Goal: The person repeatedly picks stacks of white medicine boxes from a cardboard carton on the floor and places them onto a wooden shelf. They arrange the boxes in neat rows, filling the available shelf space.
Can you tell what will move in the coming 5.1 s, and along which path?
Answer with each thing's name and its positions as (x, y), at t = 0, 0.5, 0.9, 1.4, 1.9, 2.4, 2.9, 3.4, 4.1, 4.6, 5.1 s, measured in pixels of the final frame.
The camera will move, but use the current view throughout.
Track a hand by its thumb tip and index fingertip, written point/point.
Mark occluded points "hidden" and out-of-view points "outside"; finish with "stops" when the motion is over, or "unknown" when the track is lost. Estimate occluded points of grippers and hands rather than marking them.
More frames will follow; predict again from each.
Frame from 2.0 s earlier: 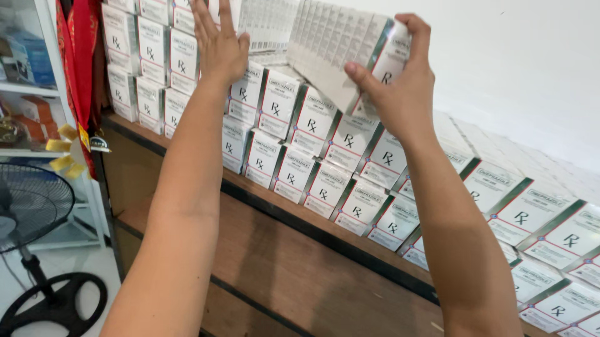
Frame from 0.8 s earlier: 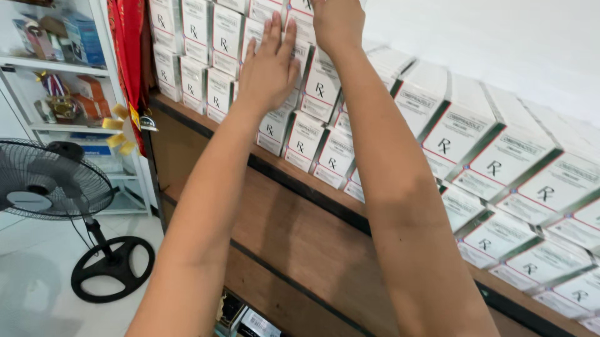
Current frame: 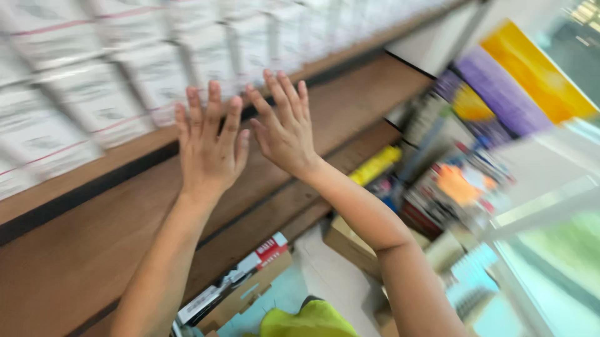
shrink-wrapped stack of white medicine boxes: hidden (510, 291) (510, 291) (510, 291) (510, 291) (525, 286) (516, 285) (472, 226) (454, 336) hidden hidden
left hand: (245, 133)/(238, 97) (380, 211)/(389, 184) (469, 292)/(490, 273) (501, 304)/(521, 288) (460, 282)/(471, 266) (438, 278)/(443, 264) (448, 279)/(453, 263) (492, 282)/(494, 246) (469, 333)/outside unknown
right hand: (254, 121)/(249, 88) (403, 218)/(415, 191) (518, 336)/(536, 316) outside (479, 308)/(500, 315) (494, 291)/(521, 312) (500, 301)/(517, 313) (480, 267)/(484, 249) outside/(514, 266) unknown

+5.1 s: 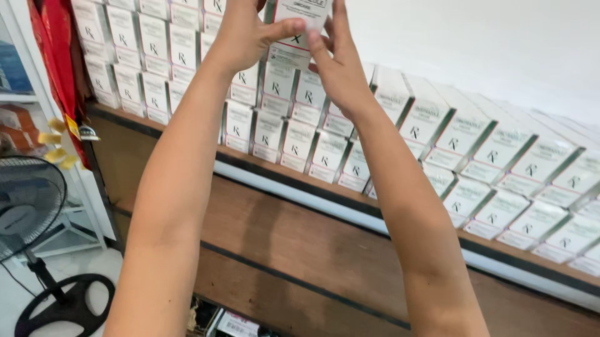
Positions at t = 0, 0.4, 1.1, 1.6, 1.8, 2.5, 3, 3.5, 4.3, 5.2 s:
shrink-wrapped stack of white medicine boxes: (298, 28) (267, 4) outside outside (287, 7) hidden hidden hidden hidden hidden
left hand: (306, 29)/outside outside (257, 2)/outside (263, 10)/outside (275, 13)/outside (448, 264)/(468, 236) outside outside outside outside
right hand: (312, 39)/outside (276, 11)/outside (272, 16)/outside (278, 24)/outside (289, 24)/outside (474, 268)/(506, 253) outside outside outside outside

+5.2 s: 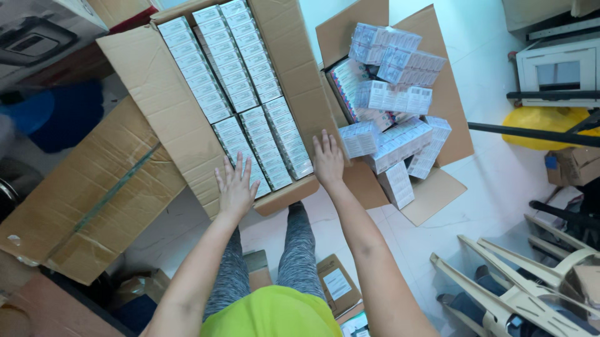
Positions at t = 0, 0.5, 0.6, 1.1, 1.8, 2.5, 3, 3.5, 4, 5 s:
shrink-wrapped stack of white medicine boxes: (265, 148) (265, 148) (265, 148) (265, 148) (277, 118) (242, 158) (162, 203) (160, 238) outside hidden
shrink-wrapped stack of white medicine boxes: (238, 153) (238, 153) (238, 153) (238, 153) (238, 153) (238, 153) (253, 132) (249, 142) (108, 294) hidden
open cardboard carton of medicine boxes: (239, 105) (240, 104) (239, 104) (254, 90) (254, 90) (254, 90) (254, 90) (254, 90) (254, 90) hidden
left hand: (259, 181)/(248, 157) (313, 164)/(303, 141) (310, 166)/(296, 145) (274, 183)/(254, 168) (272, 185)/(256, 171) (225, 180)/(249, 165) (156, 218)/(185, 200) (147, 266)/(180, 233) outside unknown
right hand: (316, 158)/(316, 136) (321, 159)/(315, 146) (316, 160)/(309, 147) (279, 162)/(277, 135) (279, 156)/(288, 121) (269, 203)/(275, 165) (254, 156)/(272, 136) (260, 161)/(264, 157) (183, 294)/(179, 276) unknown

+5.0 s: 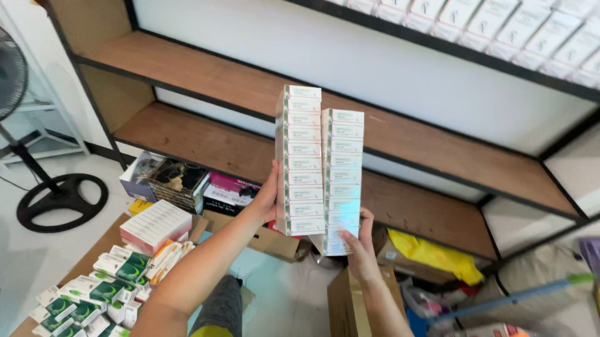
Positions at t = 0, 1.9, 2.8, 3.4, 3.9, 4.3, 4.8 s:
shrink-wrapped stack of white medicine boxes: (300, 159) outside outside outside outside hidden hidden
shrink-wrapped stack of white medicine boxes: (343, 182) hidden outside outside outside hidden hidden
left hand: (275, 162)/(305, 166) outside outside outside outside outside (421, 144)/(446, 112)

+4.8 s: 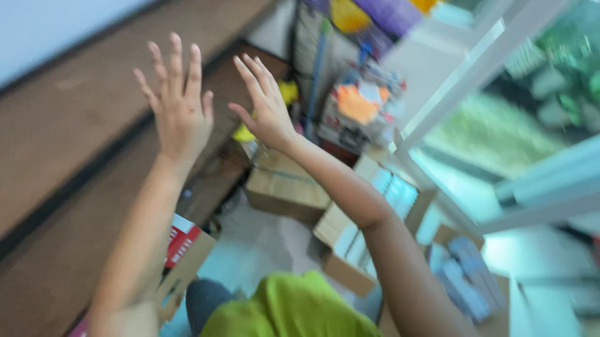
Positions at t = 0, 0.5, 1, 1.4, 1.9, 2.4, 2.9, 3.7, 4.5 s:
shrink-wrapped stack of white medicine boxes: (379, 183) (379, 183) (379, 183) (379, 183) (379, 168) (367, 197) (370, 197) (352, 192) (294, 160)
shrink-wrapped stack of white medicine boxes: hidden (375, 235) (375, 235) (375, 235) (375, 235) (375, 235) (375, 235) (370, 217) (335, 198)
left hand: (211, 96)/(194, 47) (335, 167)/(339, 141) (348, 175)/(356, 155) (345, 188)/(350, 173) (343, 198)/(346, 185) (357, 201)/(351, 196) (365, 203)/(366, 205) (348, 202)/(348, 203) (289, 181)/(280, 168)
right hand: (234, 109)/(242, 64) (393, 188)/(408, 171) (384, 212)/(390, 201) (367, 191)/(373, 191) (373, 186)/(376, 187) (368, 219)/(369, 219) (367, 220)/(368, 219) (368, 218)/(376, 212) (350, 199)/(353, 183)

